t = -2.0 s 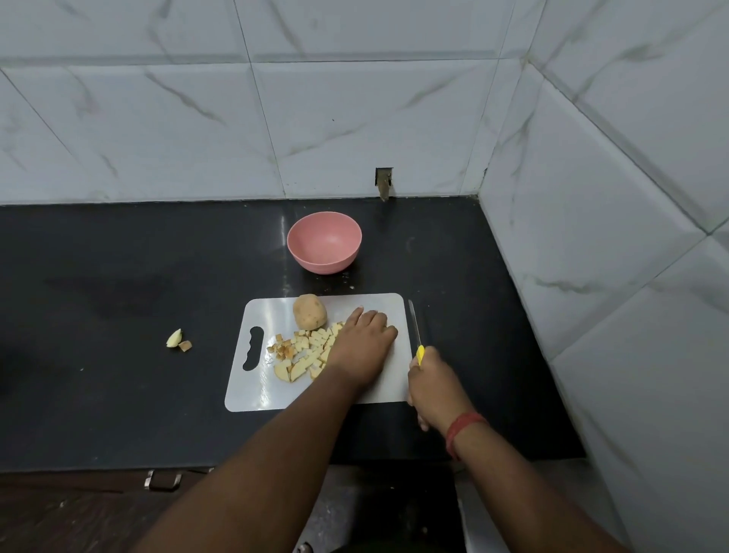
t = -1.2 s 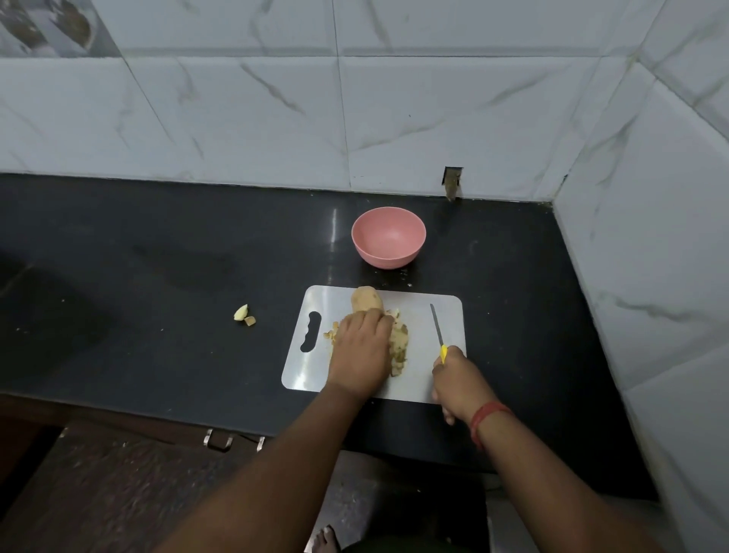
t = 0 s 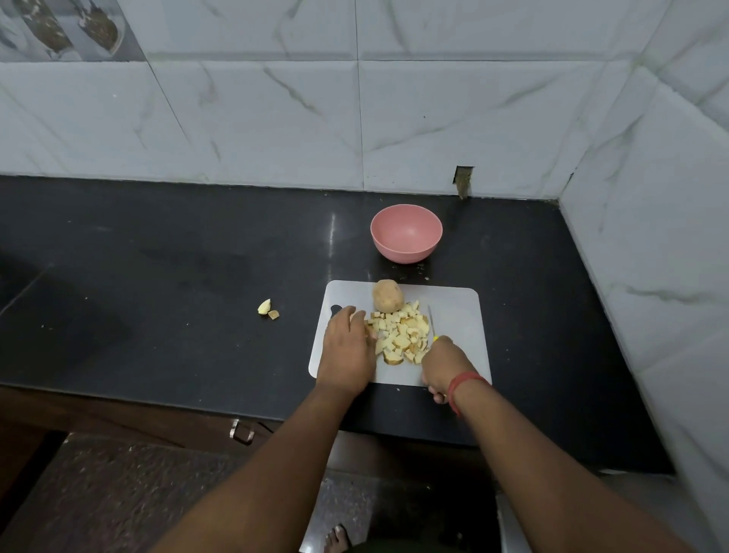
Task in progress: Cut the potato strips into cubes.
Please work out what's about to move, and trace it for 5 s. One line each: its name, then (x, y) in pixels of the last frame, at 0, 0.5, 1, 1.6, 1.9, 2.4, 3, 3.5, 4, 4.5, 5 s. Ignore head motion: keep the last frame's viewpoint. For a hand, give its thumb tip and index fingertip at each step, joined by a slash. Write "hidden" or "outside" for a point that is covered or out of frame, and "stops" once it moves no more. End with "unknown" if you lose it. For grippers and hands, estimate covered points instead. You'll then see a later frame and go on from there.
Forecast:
yellow-handled knife: (434, 334) (437, 326) (441, 336) (426, 358) (434, 367) (430, 375) (401, 333) (381, 333) (460, 316) (504, 331) (496, 329)
brown potato: (387, 295) (387, 295) (387, 295) (387, 295) (387, 295) (391, 285) (344, 280) (323, 295) (426, 313) (473, 322) (469, 318)
pile of diced potato: (400, 334) (408, 325) (407, 317) (406, 317) (394, 321) (394, 321) (394, 321) (383, 327) (366, 329) stops
left hand: (368, 336)/(361, 316) (407, 338)/(374, 308) (409, 335)/(370, 306) (393, 312)/(365, 291) (410, 308)/(385, 273) (400, 295)/(386, 265) (350, 278)/(331, 266) (328, 291)/(309, 283) (436, 326)/(421, 290) (487, 340)/(474, 304) (458, 333)/(468, 301)
right hand: (435, 363)/(430, 356) (441, 355)/(444, 340) (447, 364)/(449, 350) (427, 382)/(429, 375) (432, 394)/(435, 386) (424, 391)/(431, 398) (399, 347)/(403, 351) (383, 344)/(390, 342) (452, 326)/(450, 344) (498, 344)/(487, 351) (489, 341)/(487, 356)

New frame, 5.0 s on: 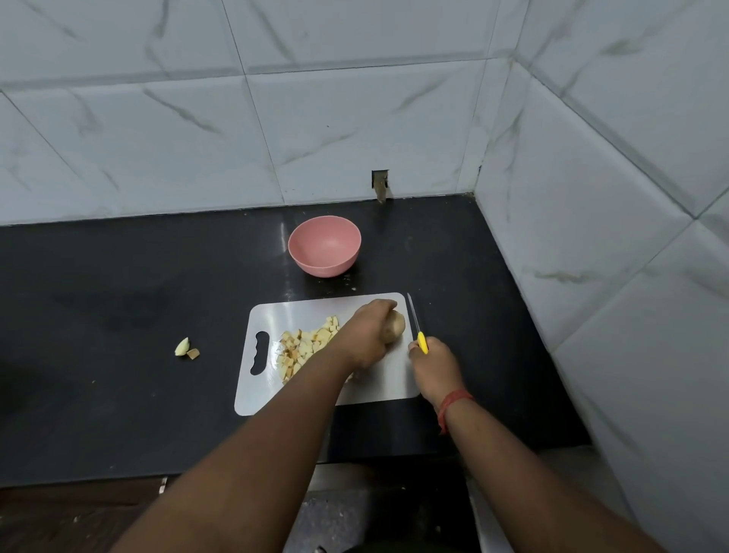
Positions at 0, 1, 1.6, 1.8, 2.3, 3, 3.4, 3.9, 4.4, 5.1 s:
yellow-handled knife: (419, 332) (408, 338) (406, 340) (402, 334) (404, 350) (425, 324) (407, 306) (389, 327) (383, 331) (387, 359)
brown potato: (393, 325) (387, 323) (388, 324) (388, 323) (388, 322) (374, 326) stops
left hand: (384, 341)/(391, 307) (384, 332)/(384, 307) (379, 331)/(384, 309) (379, 330)/(383, 309) (376, 330)/(381, 307) (368, 333)/(371, 310) stops
right hand: (414, 345)/(415, 360) (406, 350)/(405, 359) (408, 369)/(408, 359) (410, 363)/(406, 358) (405, 374)/(400, 374) (429, 341)/(427, 341) (409, 327)/(414, 325) (395, 346)/(395, 333) (379, 351)/(384, 343) (385, 385)/(387, 375)

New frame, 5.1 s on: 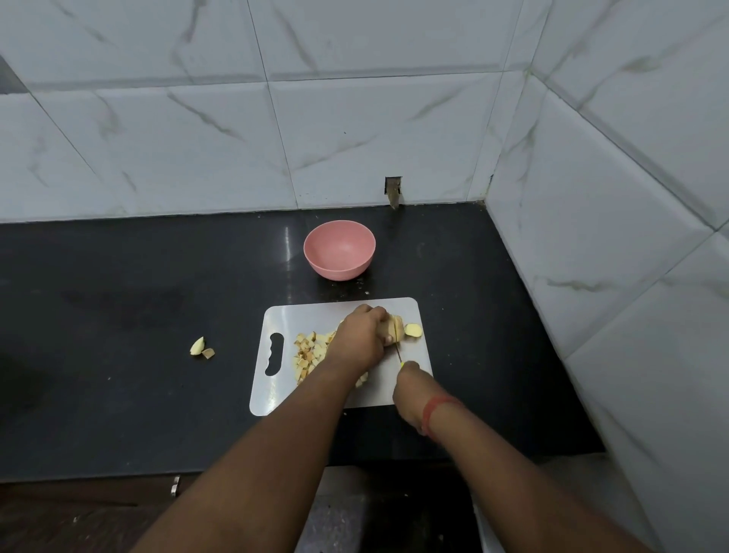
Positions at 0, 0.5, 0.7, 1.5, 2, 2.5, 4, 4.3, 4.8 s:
yellow-handled knife: (402, 363) (410, 357) (401, 347) (388, 335) (407, 380) (396, 346) (402, 375) (397, 357) (389, 340)
brown potato: (390, 330) (384, 331) (385, 331) (383, 328) (381, 330) (382, 331) (379, 329) stops
left hand: (386, 338)/(386, 315) (382, 336)/(381, 314) (381, 337)/(378, 308) (375, 337)/(376, 330) (378, 338)/(375, 320) (376, 338)/(374, 312) (368, 336)/(376, 322) (366, 333)/(373, 314) (364, 325)/(372, 308)
right hand: (401, 388)/(401, 379) (421, 348)/(412, 377) (401, 398)/(413, 407) (393, 360)/(391, 354) (403, 400)/(411, 427) (403, 384)/(415, 390) (387, 390)/(401, 415) (402, 368)/(412, 402) (391, 380)/(404, 385)

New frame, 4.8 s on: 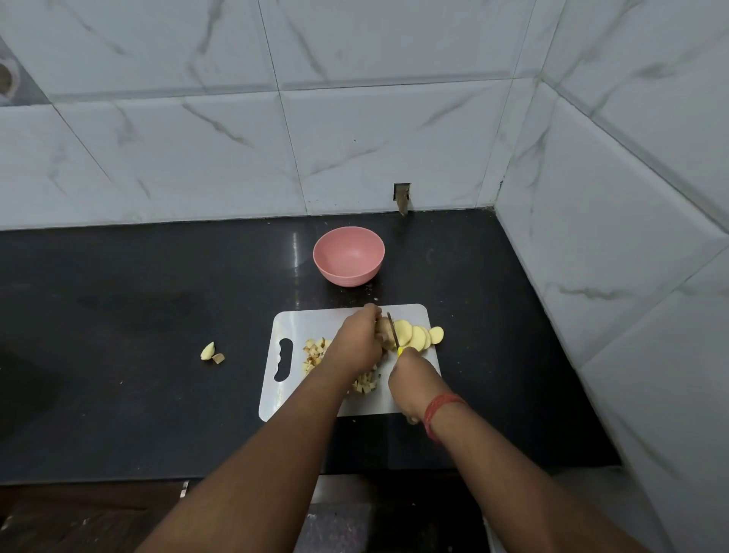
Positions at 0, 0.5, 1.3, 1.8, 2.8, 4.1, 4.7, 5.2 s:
yellow-handled knife: (399, 347) (388, 341) (401, 384) (434, 360) (416, 305) (428, 383) (419, 377) (420, 380)
brown potato: (385, 332) (379, 332) (377, 329) (379, 331) (382, 332) (408, 362) stops
stack of round potato slices: (416, 336) (416, 336) (416, 336) (416, 336) (400, 325) stops
left hand: (373, 331)/(381, 314) (375, 341)/(380, 325) (370, 333)/(377, 325) (381, 338)/(379, 316) (397, 333)/(384, 314) (406, 372)/(405, 349) (401, 366)/(404, 350) (398, 363)/(404, 343)
right hand: (400, 387)/(414, 392) (375, 386)/(376, 385) (397, 432)/(411, 445) (433, 374)/(430, 377) (426, 328)/(413, 318) (431, 397)/(433, 395) (419, 397)/(419, 392) unknown

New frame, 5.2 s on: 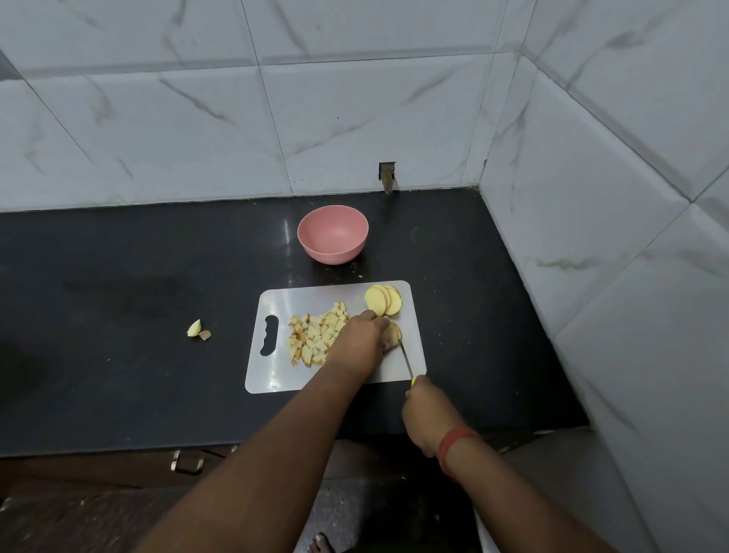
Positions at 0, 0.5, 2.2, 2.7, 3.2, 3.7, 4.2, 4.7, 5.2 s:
yellow-handled knife: (400, 350) (399, 351) (393, 345) (406, 384) (395, 353) (393, 351) (388, 346) (391, 350) (414, 385)
left hand: (380, 336)/(387, 317) (381, 340)/(386, 326) (383, 339)/(377, 338) stops

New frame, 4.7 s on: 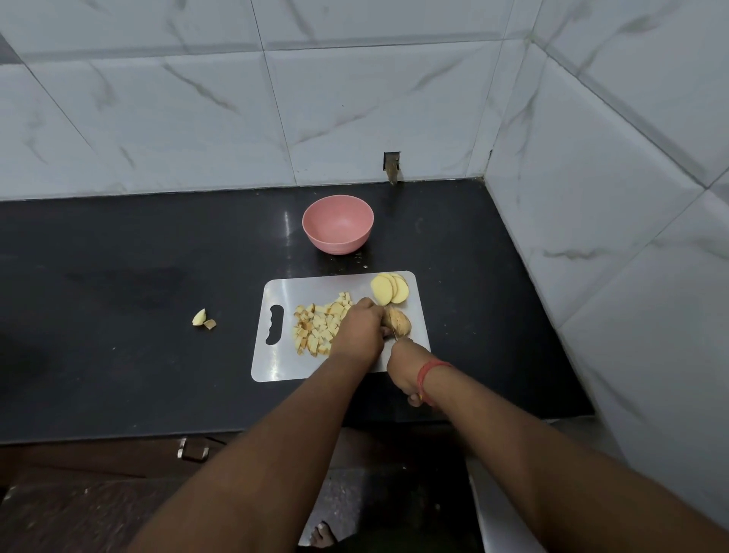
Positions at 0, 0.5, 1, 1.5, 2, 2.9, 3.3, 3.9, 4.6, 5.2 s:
yellow-handled knife: (398, 339) (421, 373) (395, 344) (394, 338) (392, 335) (393, 346) (390, 341) (393, 337) (388, 333) (403, 369)
right hand: (406, 386)/(414, 384) (436, 440)/(441, 423) (404, 380)/(405, 353) (398, 371)/(407, 339) (393, 377)/(404, 382) (401, 374)/(403, 356) (397, 371)/(402, 345) (397, 373)/(405, 342) (397, 389)/(405, 383) (410, 421)/(421, 413)

